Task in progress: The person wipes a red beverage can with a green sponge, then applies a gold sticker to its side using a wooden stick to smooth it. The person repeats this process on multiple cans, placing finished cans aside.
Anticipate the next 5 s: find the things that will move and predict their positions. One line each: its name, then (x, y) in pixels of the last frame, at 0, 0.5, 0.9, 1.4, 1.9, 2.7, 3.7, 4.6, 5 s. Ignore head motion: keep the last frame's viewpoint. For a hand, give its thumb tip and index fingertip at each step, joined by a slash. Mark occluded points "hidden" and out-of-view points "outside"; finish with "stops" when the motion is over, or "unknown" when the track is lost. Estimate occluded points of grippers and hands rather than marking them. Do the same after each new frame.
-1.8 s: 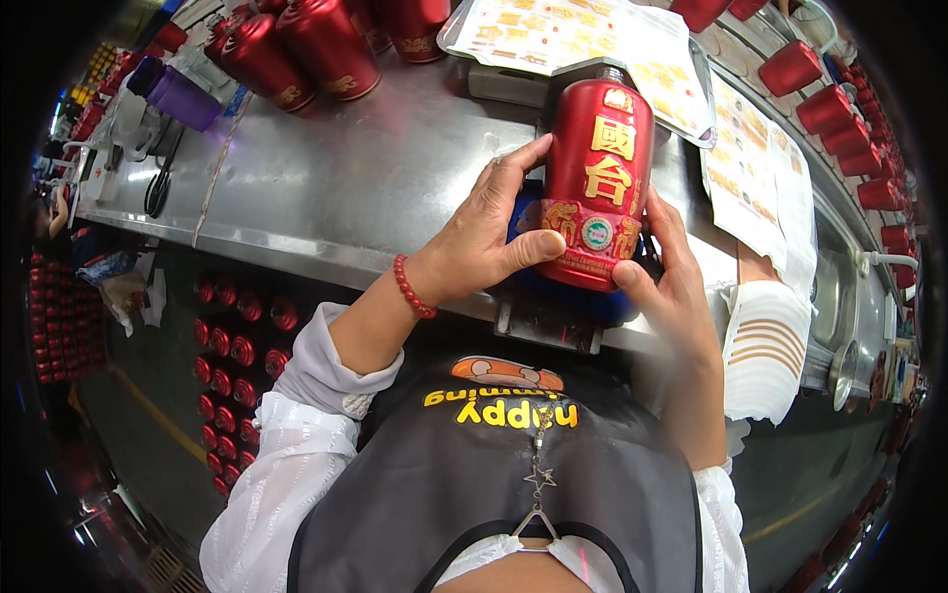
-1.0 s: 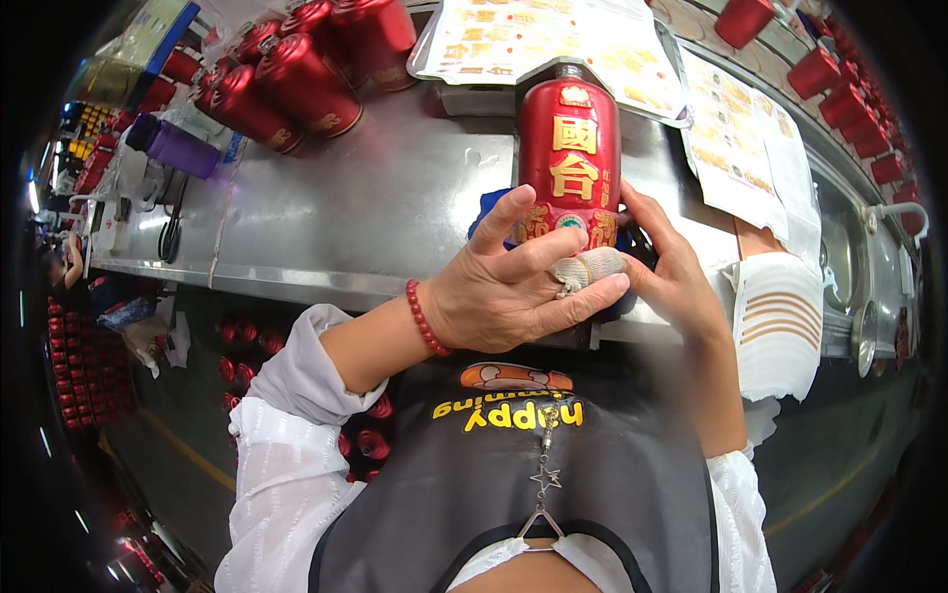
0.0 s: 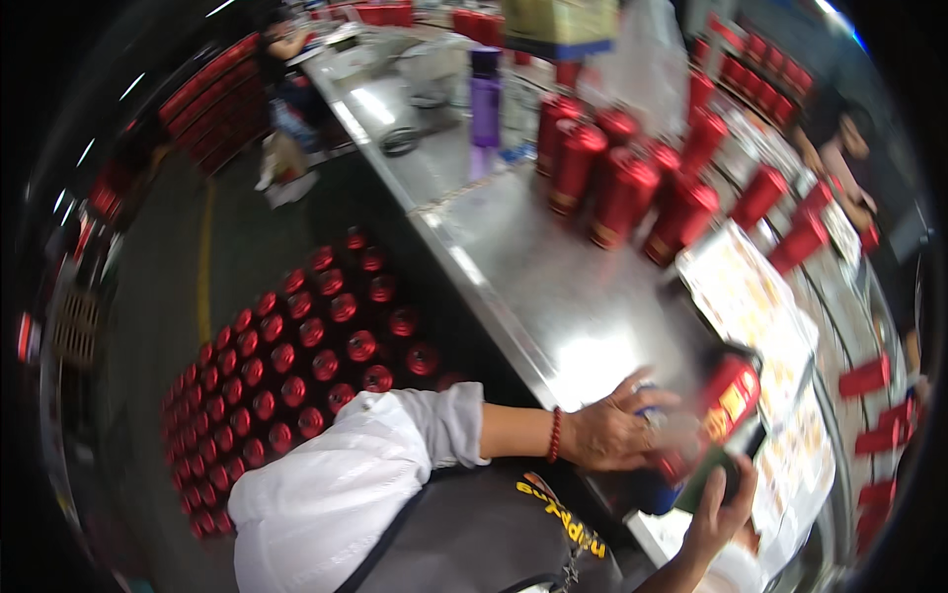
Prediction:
flat dark green squeegee: (711, 477) (705, 472) (706, 471) (704, 475) (706, 480) (692, 488) (688, 485) hidden hidden
left hand: (651, 463)/(688, 441) (660, 466)/(696, 425) (659, 466)/(697, 409) (656, 463)/(688, 393) (649, 466)/(687, 400) (687, 435)/(683, 377) (653, 480)/(701, 451) (646, 471)/(679, 390) (647, 468)/(681, 390)
right hand: (718, 469)/(728, 459) (720, 462)/(723, 446) (722, 464)/(723, 449) (721, 468)/(724, 451) (723, 475)/(723, 461) (707, 477)/(712, 465) (704, 475)/(707, 465) (688, 488)/(710, 449) (683, 486)/(704, 445)

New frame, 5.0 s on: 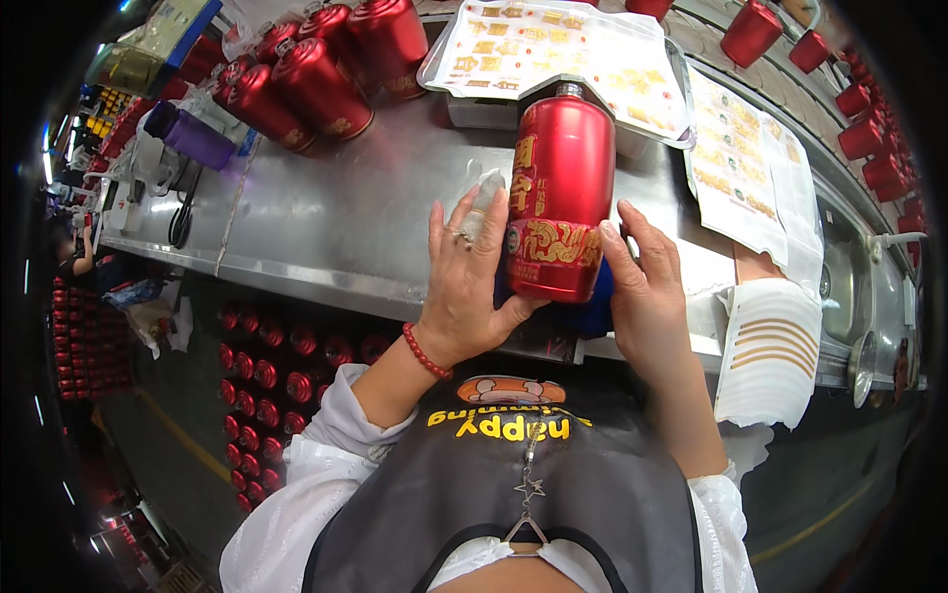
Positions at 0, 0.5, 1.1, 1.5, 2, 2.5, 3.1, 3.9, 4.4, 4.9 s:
flat dark green squeegee: hidden hidden (623, 268) (625, 268) (656, 231) (589, 272) (576, 317) (594, 297) (611, 267) (589, 257)
left hand: (551, 298)/(505, 195) (550, 298)/(526, 203) (557, 304)/(516, 196) (557, 290)/(602, 260) (555, 293)/(524, 180) (556, 301)/(503, 178) (555, 303)/(504, 178) unknown
right hand: (622, 278)/(594, 226) (614, 286)/(586, 240) (630, 237)/(632, 225) (629, 240)/(631, 234) (643, 234)/(652, 216) (608, 240)/(615, 233) (597, 306)/(596, 278) (587, 299)/(587, 276) (623, 238)/(622, 235) (591, 222)/(598, 183)

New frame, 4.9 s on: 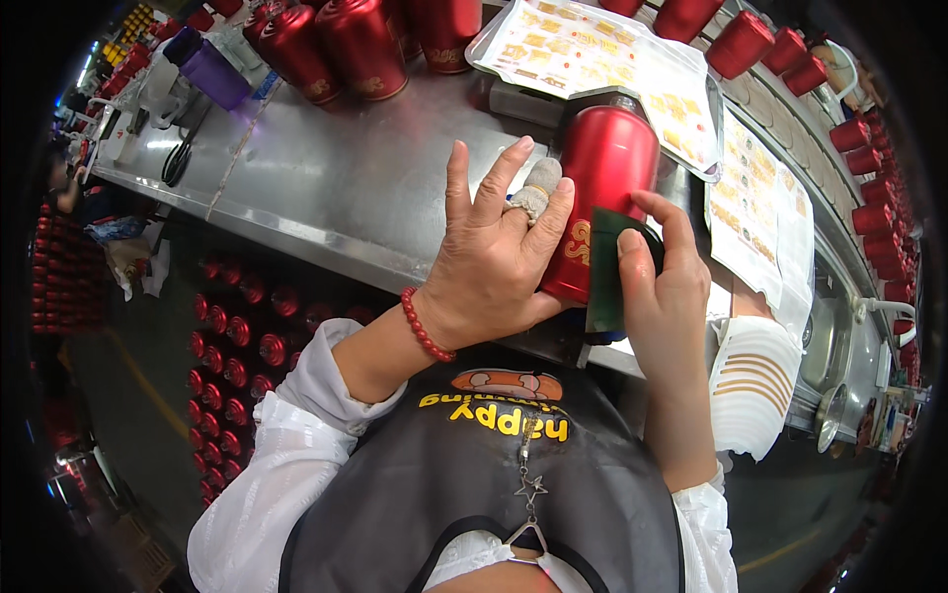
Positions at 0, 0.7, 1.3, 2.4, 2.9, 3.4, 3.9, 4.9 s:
red bottle with gold lettering: (600, 197) (587, 182) (583, 195) (603, 211) (596, 205) stops
thin gold sticker strip: (749, 390) (749, 390) (734, 387) (725, 404) (726, 408) (726, 409) (736, 411) (661, 348)
left hand: (583, 291)/(562, 181) (561, 276)/(544, 201) (555, 272)/(523, 186) (567, 281)/(550, 198) (561, 272)/(539, 189) (559, 272)/(532, 185) (608, 342)/(617, 283) (635, 339)/(634, 330)
right hand: (628, 234)/(639, 199) (571, 252)/(582, 228) (729, 409)/(733, 387) (728, 406)/(734, 404) (732, 408)/(736, 409) (728, 411)/(734, 412) (744, 409)/(745, 411) (671, 359)/(676, 369)

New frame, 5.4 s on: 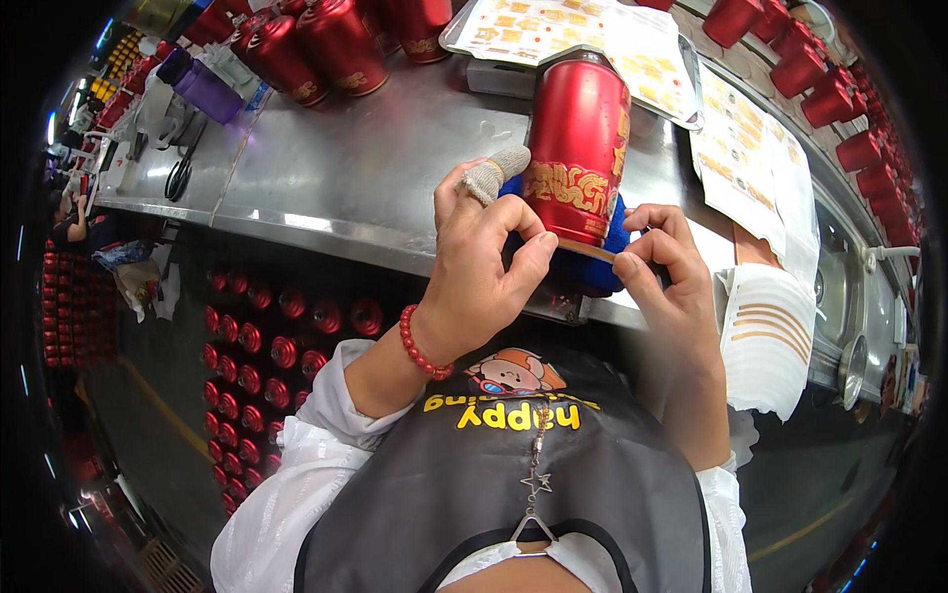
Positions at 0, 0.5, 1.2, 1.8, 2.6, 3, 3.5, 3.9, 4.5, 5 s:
left hand: (548, 239)/(531, 236) (532, 227)/(523, 224) (536, 233)/(523, 229) (540, 232)/(524, 229) (526, 236)/(511, 210) (552, 224)/(518, 172) (543, 214)/(519, 165) (529, 219)/(518, 169) (532, 270)/(560, 268) (548, 273)/(569, 275)
right hand: (615, 261)/(627, 267) (610, 247)/(625, 259) (606, 247)/(630, 263) (603, 247)/(625, 261) (603, 247)/(624, 261) (603, 248)/(626, 265) (601, 248)/(622, 261) (600, 248)/(619, 255) (618, 245)/(624, 260) (618, 262)/(631, 263)

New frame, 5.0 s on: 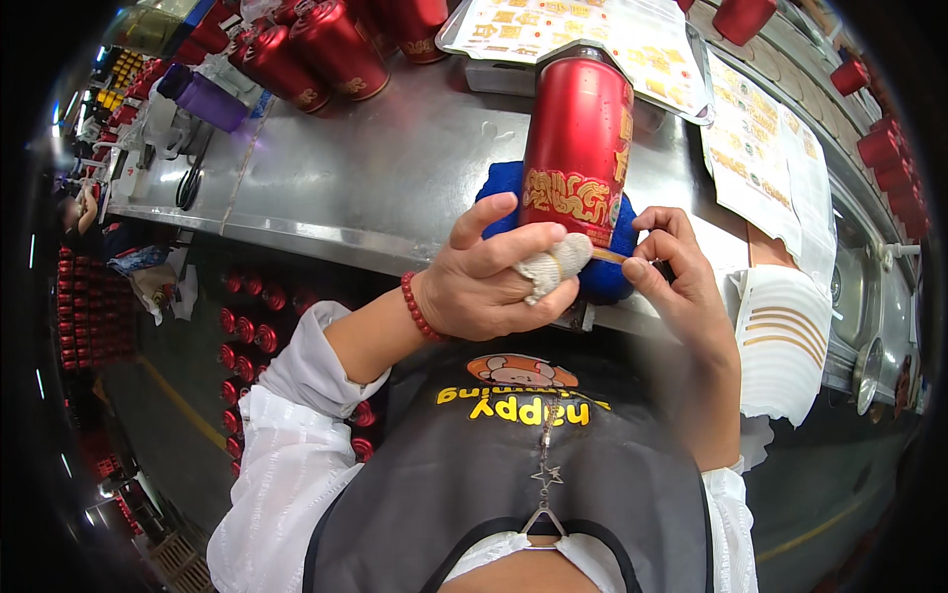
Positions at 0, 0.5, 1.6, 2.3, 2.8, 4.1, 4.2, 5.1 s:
thin gold sticker strip: (604, 255) (597, 253) (621, 261) (598, 252) (588, 249) (578, 246) stops
left hand: (550, 281)/(570, 284) (534, 271)/(547, 270) (569, 274)/(584, 278) (532, 270)/(555, 278) (555, 242)/(580, 220) (521, 261)/(536, 243) (517, 268)/(536, 262) (524, 263)/(542, 251)
right hand: (622, 268)/(637, 269) (636, 269)/(653, 279) (640, 269)/(655, 279) (639, 263)/(653, 274) (626, 259)/(644, 269) (621, 258)/(638, 268) (623, 257)/(640, 268) (614, 254)/(631, 260)

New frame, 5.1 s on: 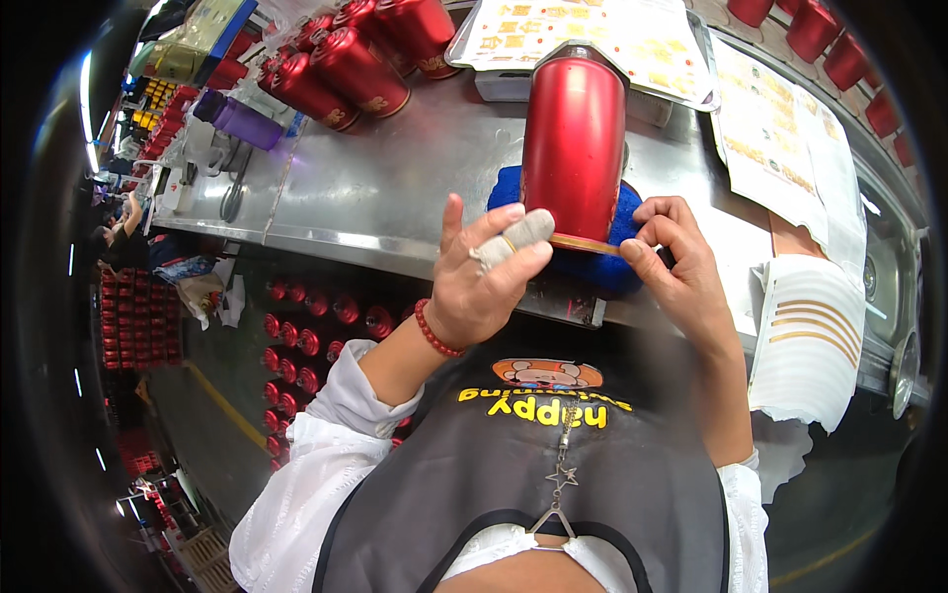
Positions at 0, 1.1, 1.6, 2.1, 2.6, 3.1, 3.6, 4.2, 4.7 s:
thin gold sticker strip: (584, 243) (581, 244) (581, 244) (590, 245) (572, 244) (566, 241) hidden hidden (546, 263)
left hand: (532, 261)/(544, 247) (573, 230)/(524, 143) (569, 226)/(525, 141) (580, 233)/(534, 130) (545, 222)/(520, 151) (534, 234)/(510, 170) (559, 264)/(598, 247) (536, 263)/(582, 266) (482, 256)/(483, 221)
right hand: (621, 248)/(642, 254) (615, 285)/(601, 242) (613, 287)/(597, 242) (613, 288)/(599, 242) (615, 286)/(598, 241) (616, 289)/(599, 245) (618, 288)/(617, 233) (624, 283)/(621, 235) (842, 162)/(833, 141)

